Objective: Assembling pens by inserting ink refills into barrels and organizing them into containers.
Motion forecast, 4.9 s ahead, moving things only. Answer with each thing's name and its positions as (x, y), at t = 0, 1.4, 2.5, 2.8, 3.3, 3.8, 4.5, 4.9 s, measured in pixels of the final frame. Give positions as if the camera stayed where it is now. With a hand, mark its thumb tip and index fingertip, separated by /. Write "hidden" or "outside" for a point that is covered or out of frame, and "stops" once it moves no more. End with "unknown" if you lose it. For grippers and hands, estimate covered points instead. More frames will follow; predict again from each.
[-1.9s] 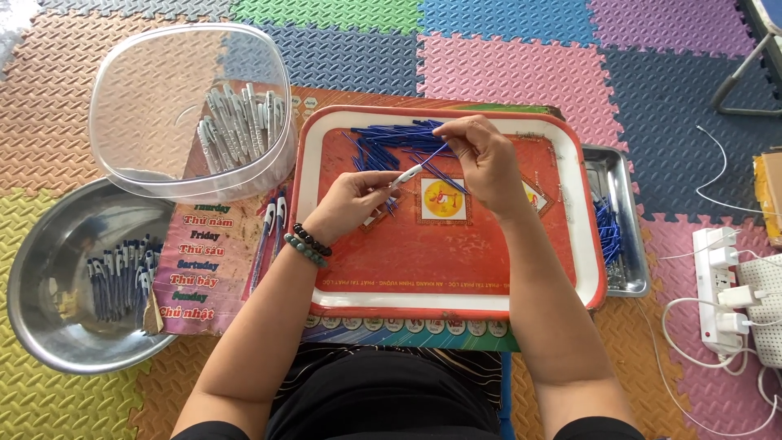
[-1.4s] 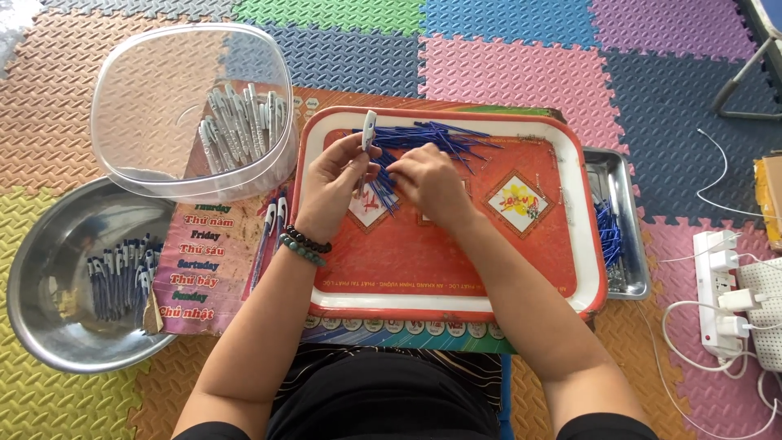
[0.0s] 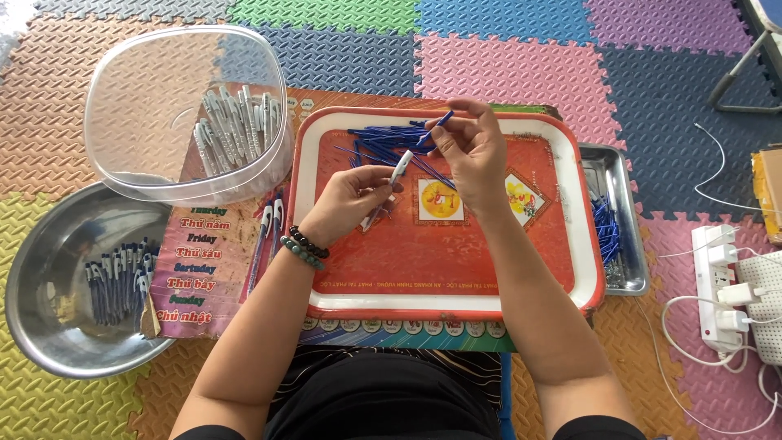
short blue pen plunger: (436, 127) (425, 148) (425, 145) (424, 147) (422, 147) (418, 146) (422, 152) hidden
right hand: (436, 127)/(450, 100) (431, 137)/(429, 128) (432, 140)/(425, 124) (433, 140)/(422, 125) (424, 145)/(425, 134) (428, 142)/(424, 134) (424, 145)/(423, 151) (422, 147)/(420, 156)

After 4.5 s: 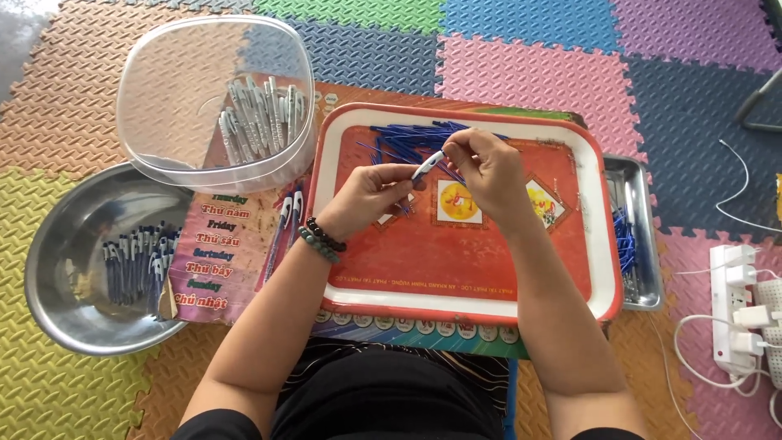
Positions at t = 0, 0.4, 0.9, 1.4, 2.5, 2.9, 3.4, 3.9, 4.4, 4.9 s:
clear pen barrel with white clip: (411, 185) (412, 185) (413, 186) (415, 188) (366, 160) (276, 231) (277, 237) (279, 244) stops
left hand: (408, 185)/(417, 166) (409, 187)/(418, 168) (409, 189)/(418, 171) (411, 191)/(422, 172) (366, 162)/(368, 141) (277, 234)/(276, 213) (333, 175)/(339, 162) (217, 128)/(205, 122) (300, 123)/(234, 70) (250, 147)/(235, 118)
right hand: (447, 143)/(445, 149) (445, 146)/(442, 154) (447, 143)/(446, 167) (449, 145)/(452, 174) (499, 177)/(498, 170) (499, 176)/(500, 169) (501, 171)/(501, 167) (499, 168)/(502, 164) (496, 168)/(495, 164) (495, 168)/(493, 164)

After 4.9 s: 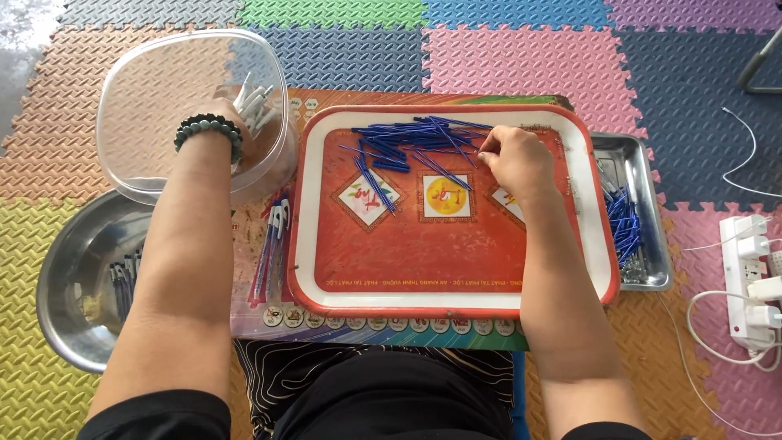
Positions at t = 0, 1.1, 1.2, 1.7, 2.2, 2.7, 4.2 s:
bunch of clear pen barrels: (248, 120) (313, 135) (329, 164) (342, 180) stops
clear plastic container: (198, 120) (198, 120) (198, 120) (198, 120) (168, 106) (53, 113) (180, 146)
clear pen barrel with white clip: hidden hidden hidden hidden (410, 256) (410, 256) (404, 221)
left hand: (242, 159)/(226, 132) (326, 157)/(303, 164) (366, 182)/(339, 139) (367, 186)/(312, 141) (164, 136)/(158, 136) (77, 125)/(71, 126) (417, 233)/(408, 219)
right hand: (486, 159)/(484, 155) (484, 159)/(488, 157) (486, 161)/(483, 158) (484, 159)/(481, 155) (485, 161)/(488, 157) (492, 188)/(489, 163) (458, 153)/(459, 146)

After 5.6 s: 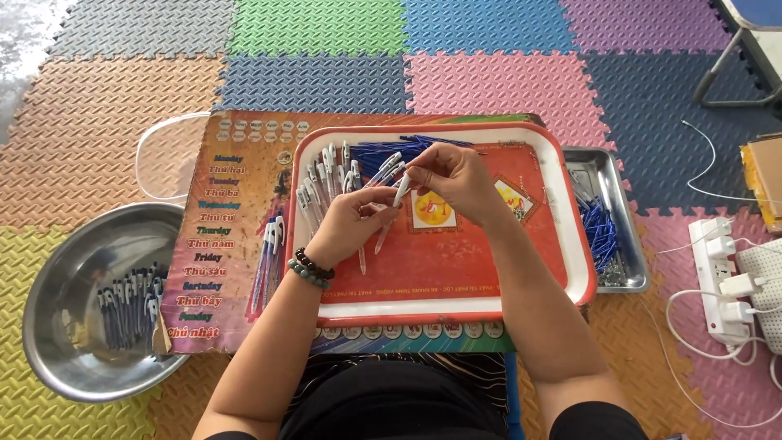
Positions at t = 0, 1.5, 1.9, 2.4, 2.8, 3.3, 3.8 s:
clear pen barrel with white clip: (392, 213) (394, 216) (392, 218) (390, 215) (377, 206) stops
thin blue ink refill: hidden (441, 138) (422, 152) (419, 157) hidden hidden hidden
left hand: (396, 215)/(397, 194) (398, 222)/(402, 202) (397, 222)/(403, 201) (396, 218)/(402, 198) (389, 204)/(390, 180) (387, 207)/(388, 180) (381, 210)/(388, 185)
right hand: (411, 171)/(411, 168) (449, 131)/(471, 98) (426, 150)/(437, 118) (421, 151)/(429, 125) (422, 159)/(422, 159) (427, 172)/(429, 167) (414, 162)/(418, 159)

